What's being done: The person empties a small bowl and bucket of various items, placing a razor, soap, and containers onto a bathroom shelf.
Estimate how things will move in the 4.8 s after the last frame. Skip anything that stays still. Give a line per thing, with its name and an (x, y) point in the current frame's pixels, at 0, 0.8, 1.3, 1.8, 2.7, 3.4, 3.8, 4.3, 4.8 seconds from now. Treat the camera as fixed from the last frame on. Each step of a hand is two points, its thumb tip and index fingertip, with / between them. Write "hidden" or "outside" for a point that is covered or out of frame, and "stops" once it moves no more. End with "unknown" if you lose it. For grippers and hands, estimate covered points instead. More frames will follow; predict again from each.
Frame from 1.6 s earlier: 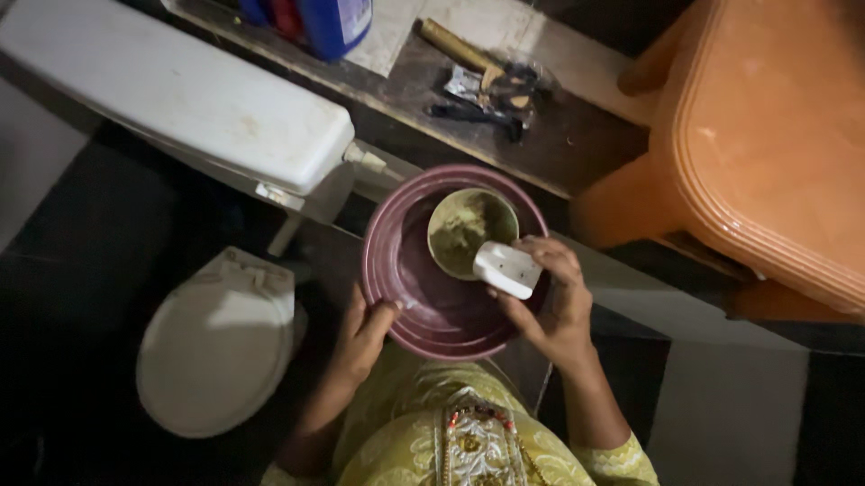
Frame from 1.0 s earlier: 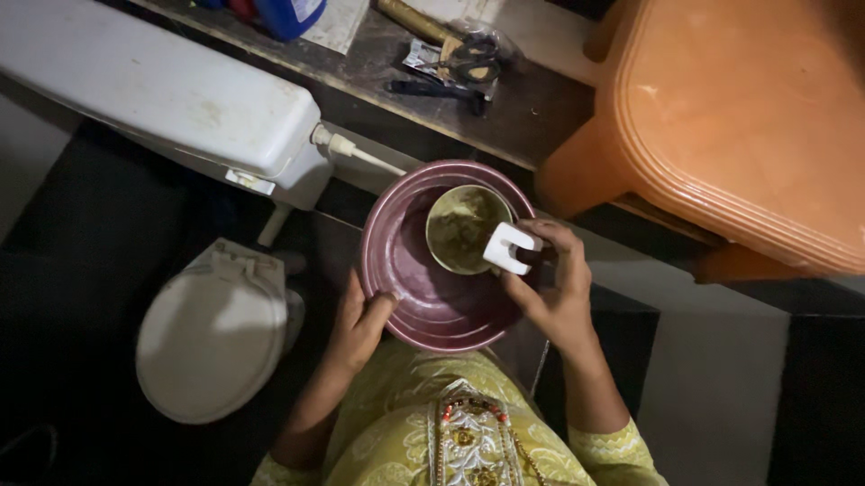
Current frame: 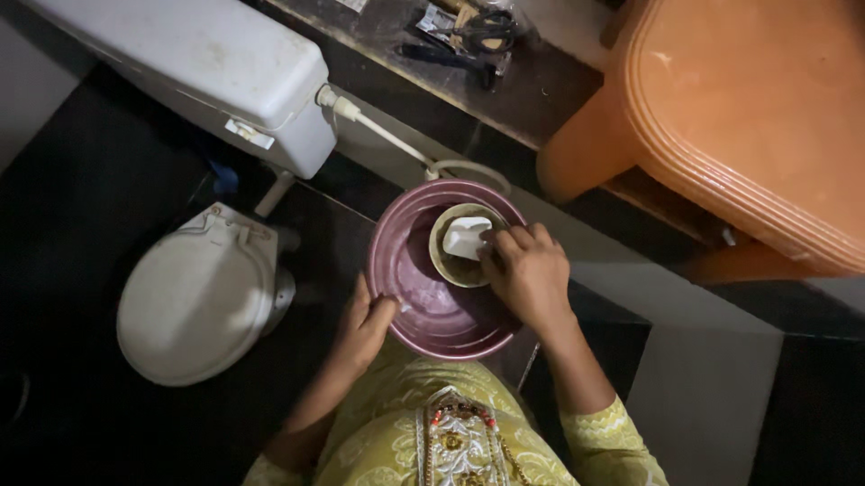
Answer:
maroon plastic basin: (450, 270) (443, 256) (422, 230) (397, 180) (390, 126) (406, 163) (425, 174) (441, 174) (444, 179)
small green bowl: (468, 246) (459, 227) (434, 198) (410, 146) (402, 90) (424, 129) (445, 135) (461, 142) (460, 147)
white plastic holder: (468, 238) (458, 234) (435, 203) (410, 151) (403, 99) (424, 138) (443, 146) (450, 147) (460, 154)
gold hair trimmer: (457, 7) (457, 7) (457, 7) (457, 7) outside (480, 115) (431, 180) (482, 168) (497, 167)
left hand: (391, 300)/(390, 270) (387, 290)/(385, 255) (362, 268)/(359, 234) (337, 227)/(323, 190) (332, 169)/(318, 140) (346, 199)/(332, 163) (357, 203)/(354, 166) (377, 204)/(375, 168) (382, 211)/(382, 174)
right hand: (484, 256)/(495, 244) (466, 272)/(471, 260) (434, 171)/(441, 159) (441, 135)/(450, 117) (439, 2)/outside (464, 144)/(471, 119) (440, 201)/(446, 155) (508, 163)/(484, 134) (501, 196)/(504, 126)

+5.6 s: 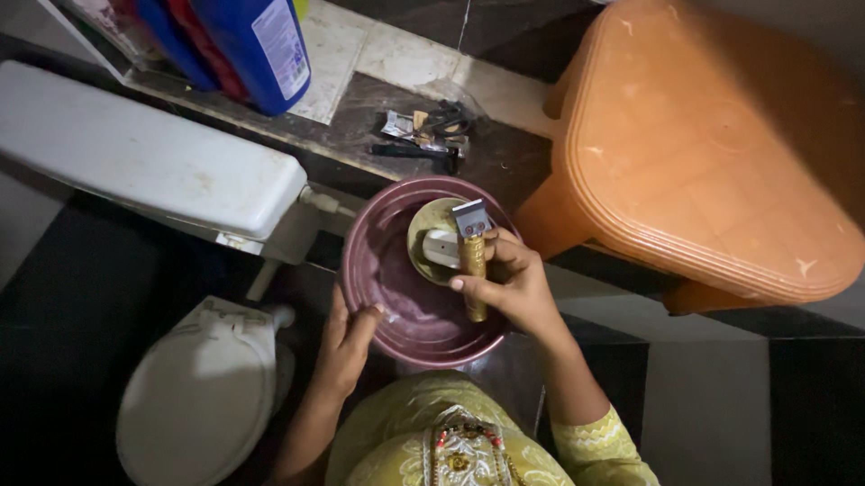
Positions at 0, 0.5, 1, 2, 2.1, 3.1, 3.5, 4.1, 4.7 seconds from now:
maroon plastic basin: (431, 271) (436, 276) (446, 276) (430, 272) (432, 280) (429, 295) (425, 297) (420, 304) (396, 304)
small green bowl: (445, 242) (451, 246) (451, 261) (456, 274) (462, 283) (413, 318) (410, 322) (408, 327) (393, 328)
white plastic holder: (441, 248) (450, 253) (455, 258) (446, 269) (449, 280) (411, 320) (408, 324) (411, 326) (396, 316)
gold hair trimmer: (473, 261) (490, 238) (430, 267) (480, 245) (482, 244) (492, 258) (487, 290) (441, 304) (410, 296)
left hand: (374, 308)/(369, 274) (380, 311)/(375, 272) (388, 313)/(381, 272) (375, 309)/(370, 273) (372, 315)/(365, 275) (363, 318)/(366, 287) (362, 325)/(361, 293) (357, 334)/(356, 303) (338, 333)/(324, 289)
right hand: (459, 286)/(468, 269) (484, 265)/(477, 258) (436, 294)/(428, 287) (489, 263)/(502, 240) (492, 262)/(505, 242) (492, 269)/(489, 242) (467, 306)/(478, 285) (439, 327)/(442, 301) (409, 317)/(423, 282)

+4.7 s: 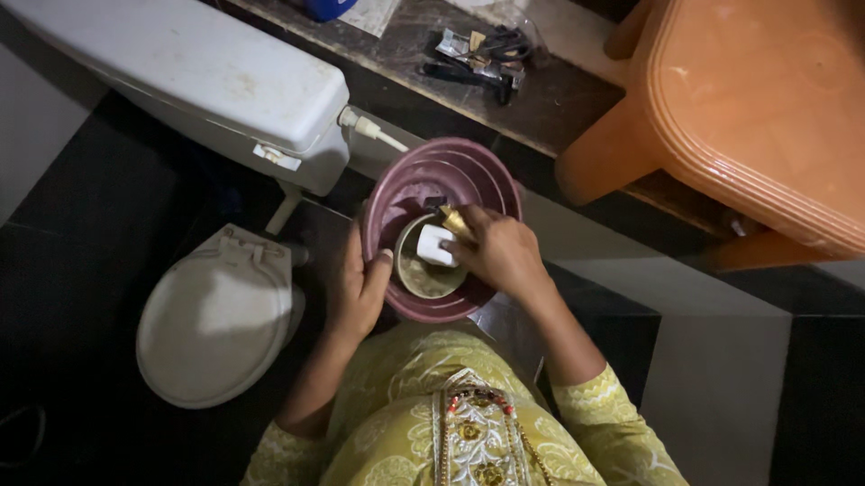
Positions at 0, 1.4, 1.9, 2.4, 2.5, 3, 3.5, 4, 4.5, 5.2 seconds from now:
maroon plastic basin: (442, 229) (423, 184) (405, 171) (407, 191) (394, 175) (409, 203) (417, 216) (394, 208) (411, 233) (404, 230)
small green bowl: (432, 258) (477, 219) (474, 221) (476, 225) (477, 226) (475, 234) (465, 242) (469, 250) (477, 257) (492, 269)
white plastic holder: (437, 246) (488, 219) (485, 221) (487, 225) (488, 226) (489, 230) (481, 236) (483, 244) (489, 252) (506, 265)
gold hair trimmer: (456, 223) (518, 229) (516, 230) (519, 232) (519, 233) (521, 236) (513, 242) (516, 249) (519, 260) (534, 273)
left hand: (383, 253)/(371, 209) (364, 222)/(373, 167) (378, 221)/(403, 186) (353, 225)/(354, 165) (361, 230)/(379, 183) (356, 233)/(355, 173) (358, 245)/(363, 185) (360, 251)/(372, 204) (358, 264)/(358, 204) (382, 282)/(396, 236)
right hand: (450, 248)/(466, 215) (496, 228)/(505, 211) (495, 228)/(503, 216) (496, 231)/(505, 219) (498, 232)/(506, 219) (500, 235)/(506, 220) (491, 241)/(498, 226) (496, 249)/(500, 231) (502, 258)/(506, 246) (516, 270)/(521, 260)

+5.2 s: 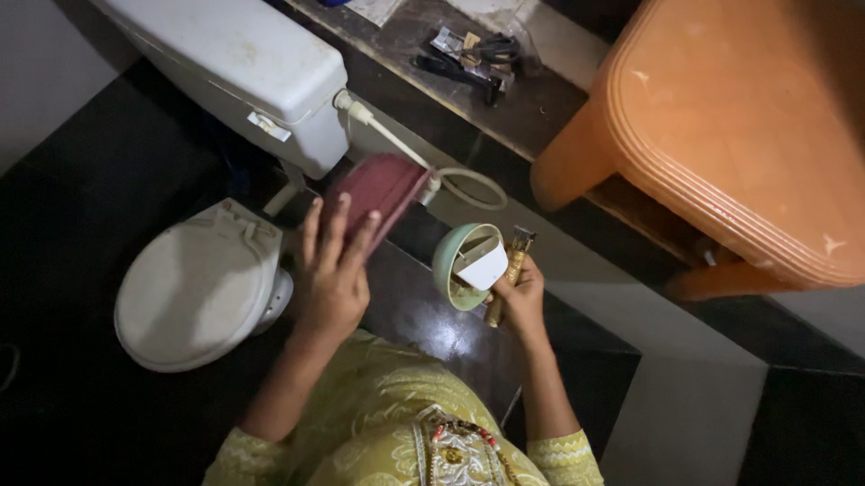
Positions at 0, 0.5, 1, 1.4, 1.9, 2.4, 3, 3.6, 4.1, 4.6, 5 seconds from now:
maroon plastic basin: (377, 207) (362, 235) (342, 229) (353, 239) (380, 265) (371, 260) (373, 262) (376, 267) (389, 278) (379, 266) (373, 265)
small green bowl: (468, 266) (457, 261) (442, 262) (444, 265) (363, 281) (373, 274) (383, 277) (355, 286) (363, 282) (350, 272) (351, 267)
white plastic holder: (481, 263) (471, 259) (458, 260) (459, 263) (379, 269) (390, 261) (415, 239) (377, 272) (393, 246) (399, 282) (405, 263)
gold hair trimmer: (508, 274) (499, 272) (487, 272) (487, 275) (404, 254) (414, 249) (451, 233) (413, 281) (421, 265) (436, 287) (441, 271)
left hand: (350, 257)/(366, 209) (318, 264)/(325, 208) (297, 256)/(298, 204) (293, 258)/(283, 210) (323, 253)/(323, 228) (314, 251)/(318, 229) (310, 253)/(312, 228) (312, 254)/(316, 234) (325, 266)/(332, 244) (313, 256)/(316, 235) (306, 255)/(310, 235)
right hand: (490, 269)/(497, 260) (482, 266)/(487, 258) (468, 269)/(477, 256) (468, 271)/(475, 260) (394, 273)/(408, 252) (403, 266)/(418, 239) (430, 247)/(441, 234) (392, 271)/(402, 248) (404, 247)/(404, 233) (414, 285)/(431, 252) (423, 261)/(433, 231)

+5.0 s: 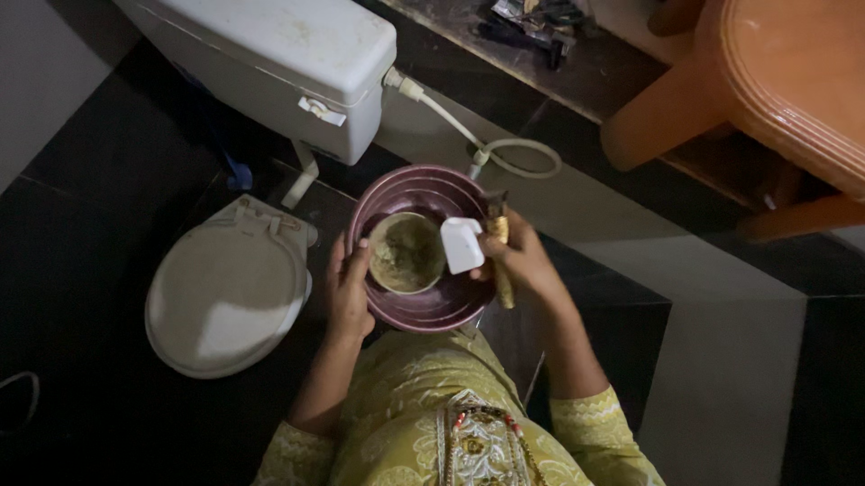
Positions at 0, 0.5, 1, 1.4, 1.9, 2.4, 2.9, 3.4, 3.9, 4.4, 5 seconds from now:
maroon plastic basin: (427, 248) (424, 246) (405, 235) (414, 242) (422, 241) (427, 244) (432, 242) (437, 234) (436, 220) (432, 221) (440, 212)
small green bowl: (406, 252) (403, 261) (378, 246) (391, 251) (392, 238) (398, 240) (404, 237) (412, 228) (409, 216) (404, 218) (412, 207)
white plastic holder: (462, 244) (466, 239) (421, 274) (440, 276) (423, 281) (431, 284) (432, 283) (440, 274) (441, 260) (437, 260) (444, 250)
gold hair trimmer: (500, 250) (488, 222) (445, 260) (471, 241) (452, 269) (524, 256) (501, 241) (491, 230) (525, 229) (550, 155) (551, 169)
left hand: (362, 244)/(360, 223) (364, 244)/(362, 221) (339, 242)/(332, 219) (346, 243)/(343, 217) (354, 240)/(356, 220) (357, 242)/(359, 220) (367, 237)/(366, 213) (377, 225)/(376, 200) (372, 211)/(370, 186) (370, 212)/(365, 189) (378, 203)/(374, 179)
right hand: (483, 241)/(487, 209) (476, 239)/(496, 224) (430, 280)/(446, 262) (462, 264)/(478, 239) (442, 291)/(451, 262) (527, 240)/(518, 226) (502, 255)/(500, 220) (505, 247)/(472, 234) (533, 217)/(513, 213) (555, 168)/(563, 148) (555, 189)/(553, 165)

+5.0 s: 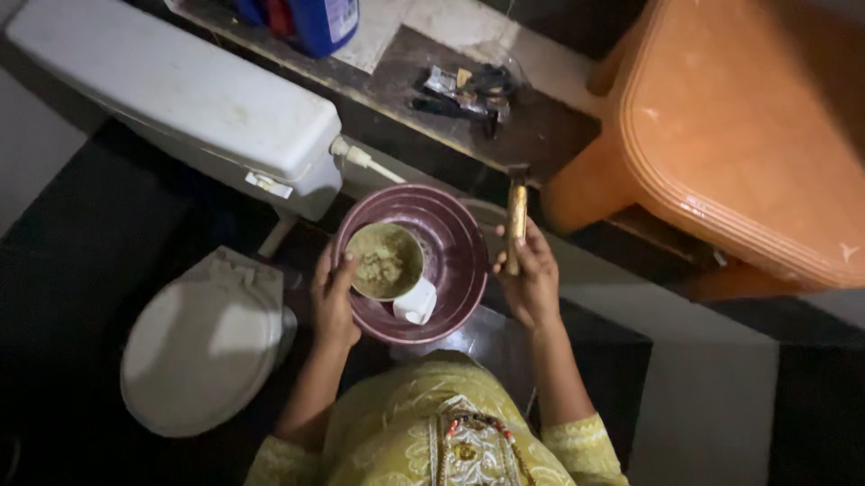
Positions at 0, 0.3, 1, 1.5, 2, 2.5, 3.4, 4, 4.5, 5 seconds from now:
maroon plastic basin: (411, 265) (416, 263) (411, 257) (406, 266) (406, 268) (406, 274) (416, 287) (395, 284) (382, 291) (378, 292)
small green bowl: (384, 261) (391, 258) (386, 255) (385, 265) (386, 268) (387, 274) (395, 283) (375, 282) (361, 292) (358, 294)
white plastic holder: (415, 301) (421, 299) (422, 294) (422, 301) (422, 303) (422, 309) (427, 322) (413, 317) (402, 322) (399, 322)
gold hair trimmer: (516, 220) (522, 227) (492, 291) (524, 288) (504, 275) (480, 270) (467, 268) (441, 260) (424, 262) (423, 263)
black razor: (456, 111) (456, 111) (456, 111) (456, 111) (456, 111) (456, 111) (456, 111) (456, 111) (450, 110) (492, 163)
left hand: (350, 259)/(347, 235) (356, 253)/(354, 231) (350, 249)/(349, 226) (344, 258)/(341, 234) (344, 261)/(342, 236) (345, 267)/(343, 244) (356, 277)/(357, 252) (332, 281)/(332, 255) (319, 292)/(318, 269) (318, 292)/(317, 269)
right hand: (520, 240)/(519, 216) (514, 262)/(530, 229) (522, 312)/(517, 286) (522, 307)/(521, 278) (498, 285)/(496, 276) (475, 287)/(481, 269) (472, 269)/(483, 276) (476, 177)/(484, 161) (446, 146)/(452, 120) (513, 165)/(519, 150)

